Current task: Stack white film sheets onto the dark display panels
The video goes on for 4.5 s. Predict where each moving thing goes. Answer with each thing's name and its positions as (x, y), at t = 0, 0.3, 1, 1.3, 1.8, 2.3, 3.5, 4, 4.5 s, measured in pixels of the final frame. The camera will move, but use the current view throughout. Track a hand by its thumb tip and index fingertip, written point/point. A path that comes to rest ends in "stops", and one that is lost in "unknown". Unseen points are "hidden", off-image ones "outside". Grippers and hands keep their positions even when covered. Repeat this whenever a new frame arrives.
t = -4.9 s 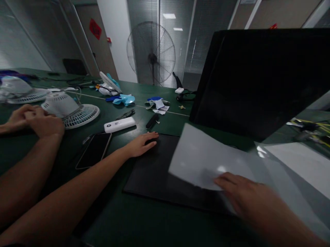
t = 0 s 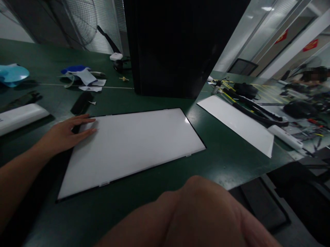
translucent film sheet: hidden hidden (218, 117) (228, 132) (208, 132) (152, 140) (148, 141) stops
opaque white film sheet: (235, 120) (235, 120) (235, 120) (235, 120) (235, 120) (235, 120) hidden hidden (182, 123)
left hand: (95, 130)/(94, 122) (94, 130)/(94, 122) (95, 130)/(95, 122) (94, 130)/(94, 122) (94, 129)/(95, 122) (95, 132)/(91, 118) (87, 132)/(92, 124) stops

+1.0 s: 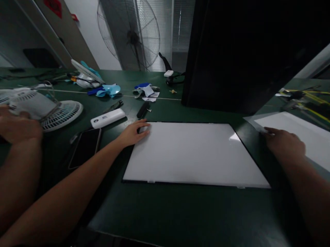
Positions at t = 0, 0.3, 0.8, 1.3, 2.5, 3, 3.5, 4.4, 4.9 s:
translucent film sheet: (296, 144) (321, 172) (279, 163) (195, 152) (191, 152) (191, 152) (191, 152) hidden hidden
opaque white film sheet: (309, 135) (309, 135) (309, 135) (309, 135) hidden hidden (237, 142) (189, 152) (189, 152)
right hand: (265, 132)/(267, 130) (267, 135)/(269, 131) (226, 146)/(217, 140) (180, 199)/(165, 185) unknown

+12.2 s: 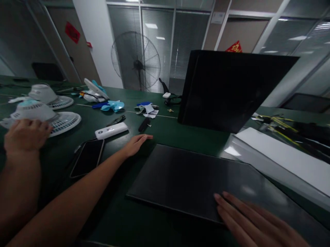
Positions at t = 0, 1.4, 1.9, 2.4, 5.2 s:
dark display panel: (201, 184) (179, 168) (179, 168) (179, 168) hidden
frosted grey-white film sheet: (268, 167) (276, 176) (229, 171) (190, 169) (172, 167)
left hand: (148, 135)/(153, 138) (153, 148)/(156, 141) (153, 146)/(155, 136) (151, 144)/(153, 135) (148, 143)/(151, 139)
right hand: (238, 228)/(210, 211) (225, 153)/(227, 148) (197, 176)/(196, 162) (182, 203)/(181, 174) (201, 171)/(201, 161)

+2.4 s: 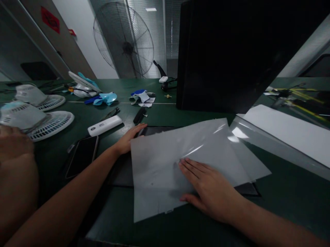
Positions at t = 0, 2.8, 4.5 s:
frosted grey-white film sheet: (188, 161) (169, 159) hidden
translucent film sheet: hidden (228, 146) (182, 157)
right hand: (180, 198)/(178, 167) (202, 162)/(202, 150) unknown

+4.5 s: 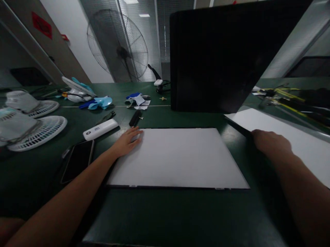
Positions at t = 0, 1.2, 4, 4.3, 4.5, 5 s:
opaque white film sheet: hidden (174, 155) (183, 158) stops
clear glossy film sheet: (227, 124) (227, 124) hidden (226, 137) (204, 149) (185, 154)

